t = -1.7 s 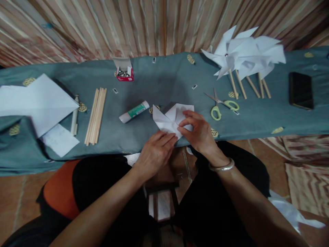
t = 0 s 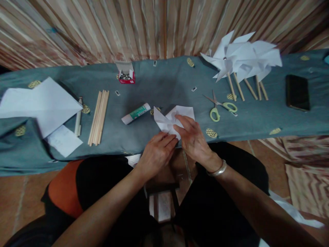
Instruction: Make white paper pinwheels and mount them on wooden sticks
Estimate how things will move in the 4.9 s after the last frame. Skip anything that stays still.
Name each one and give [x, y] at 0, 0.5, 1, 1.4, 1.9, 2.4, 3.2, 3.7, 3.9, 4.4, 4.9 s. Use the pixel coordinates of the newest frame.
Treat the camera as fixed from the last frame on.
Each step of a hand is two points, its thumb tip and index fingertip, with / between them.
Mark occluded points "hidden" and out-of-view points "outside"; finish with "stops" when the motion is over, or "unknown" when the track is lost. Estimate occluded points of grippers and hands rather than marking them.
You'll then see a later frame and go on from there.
left hand: [174, 147]/[178, 140] [174, 147]/[177, 142] [175, 146]/[179, 141] [174, 145]/[178, 139] [166, 138]/[173, 135] [163, 128]/[169, 124] [182, 140]/[182, 136] [179, 138]/[180, 136] [179, 139]/[180, 136] [181, 141]/[186, 135] [181, 140]/[184, 136]
right hand: [180, 133]/[171, 131] [178, 134]/[168, 127] [190, 123]/[180, 114] [193, 113]/[189, 103] [195, 114]/[193, 101] [201, 121]/[199, 111] [206, 125]/[198, 123] [197, 131]/[193, 124] [192, 128]/[189, 125] [186, 126]/[184, 126] [184, 126]/[184, 125]

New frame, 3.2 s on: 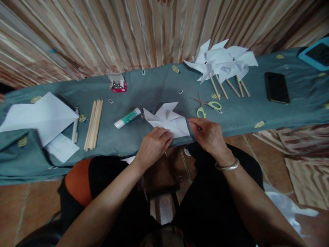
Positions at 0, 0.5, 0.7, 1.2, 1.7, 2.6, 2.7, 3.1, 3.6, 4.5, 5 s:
right hand: [192, 124]/[185, 123] [185, 130]/[180, 124] [180, 127]/[177, 125] [174, 126]/[174, 127] [173, 126]/[173, 126] [172, 126]/[170, 128] [171, 126]/[169, 128] [170, 127]/[167, 128] [172, 127]/[164, 126] [170, 130]/[161, 127] [172, 127]/[163, 127]

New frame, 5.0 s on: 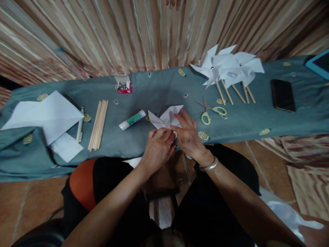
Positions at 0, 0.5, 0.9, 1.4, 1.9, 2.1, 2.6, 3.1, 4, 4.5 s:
white paper pinwheel: [169, 123] [170, 122] [170, 122] [169, 123] [168, 124] [167, 125] [165, 124] [166, 123] [159, 113] [155, 110]
left hand: [174, 145]/[175, 136] [175, 144]/[176, 136] [175, 145]/[176, 137] [175, 145]/[176, 137] [164, 140]/[165, 131] [156, 136]/[157, 129] [150, 139]/[144, 130] [146, 121]/[158, 119] [148, 111]/[157, 110] [149, 117]/[156, 115]
right hand: [176, 130]/[167, 130] [181, 129]/[171, 126] [180, 131]/[170, 128] [178, 130]/[168, 129] [176, 133]/[168, 129] [176, 134]/[167, 129] [175, 134]/[168, 128] [177, 131]/[168, 129] [160, 137]/[162, 114] [159, 138]/[160, 113]

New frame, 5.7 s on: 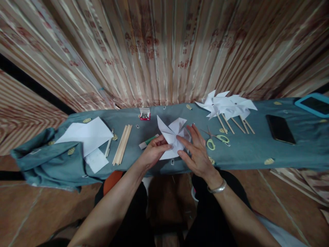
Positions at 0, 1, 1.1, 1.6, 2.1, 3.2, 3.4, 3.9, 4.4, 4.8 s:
white paper pinwheel: [173, 136] [170, 138] [170, 138] [169, 136] [153, 126] [111, 117] [110, 116] [116, 116] [117, 116] [120, 117]
left hand: [175, 147]/[176, 139] [175, 142]/[172, 138] [174, 142]/[171, 138] [171, 139]/[169, 135] [157, 129]/[153, 127] [115, 119]/[111, 119] [115, 119]/[112, 118] [119, 119]/[116, 116] [121, 118]/[117, 115] [123, 118]/[119, 116]
right hand: [178, 152]/[176, 138] [173, 155]/[171, 141] [173, 156]/[170, 141] [171, 154]/[170, 138] [181, 145]/[179, 135] [151, 120]/[148, 119] [146, 116]/[146, 117] [144, 113]/[143, 114] unknown

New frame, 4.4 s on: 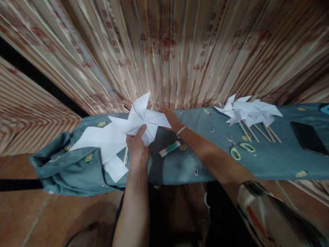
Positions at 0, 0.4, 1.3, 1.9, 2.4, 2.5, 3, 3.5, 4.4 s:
white paper pinwheel: [142, 122] [145, 123] [180, 131] [181, 132] [187, 132] [187, 133] [192, 133] [191, 133] [206, 141]
left hand: [147, 125]/[142, 121] [150, 124]/[145, 122] [184, 133]/[177, 126] [185, 135]/[180, 131] [190, 136]/[184, 133] [190, 136]/[184, 132] [197, 136]/[189, 132] [196, 136]/[189, 133] [210, 146]/[205, 140]

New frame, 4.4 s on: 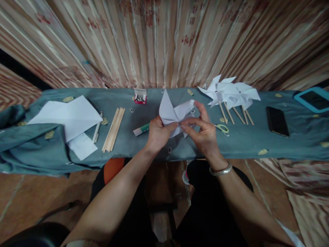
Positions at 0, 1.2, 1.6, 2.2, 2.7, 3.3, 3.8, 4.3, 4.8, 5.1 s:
left hand: [180, 124]/[177, 118] [180, 124]/[178, 118] [180, 124]/[177, 118] [180, 124]/[177, 119] [178, 123]/[175, 120] [178, 122]/[174, 120] [177, 122]/[174, 119] [176, 124]/[172, 122] stops
right hand: [182, 125]/[181, 125] [181, 125]/[181, 125] [181, 126]/[182, 125] [179, 125]/[180, 125] [179, 124]/[178, 124] [177, 124]/[178, 124] [176, 123]/[183, 111] [177, 123]/[180, 114] [176, 124]/[176, 119] [176, 124]/[176, 121]

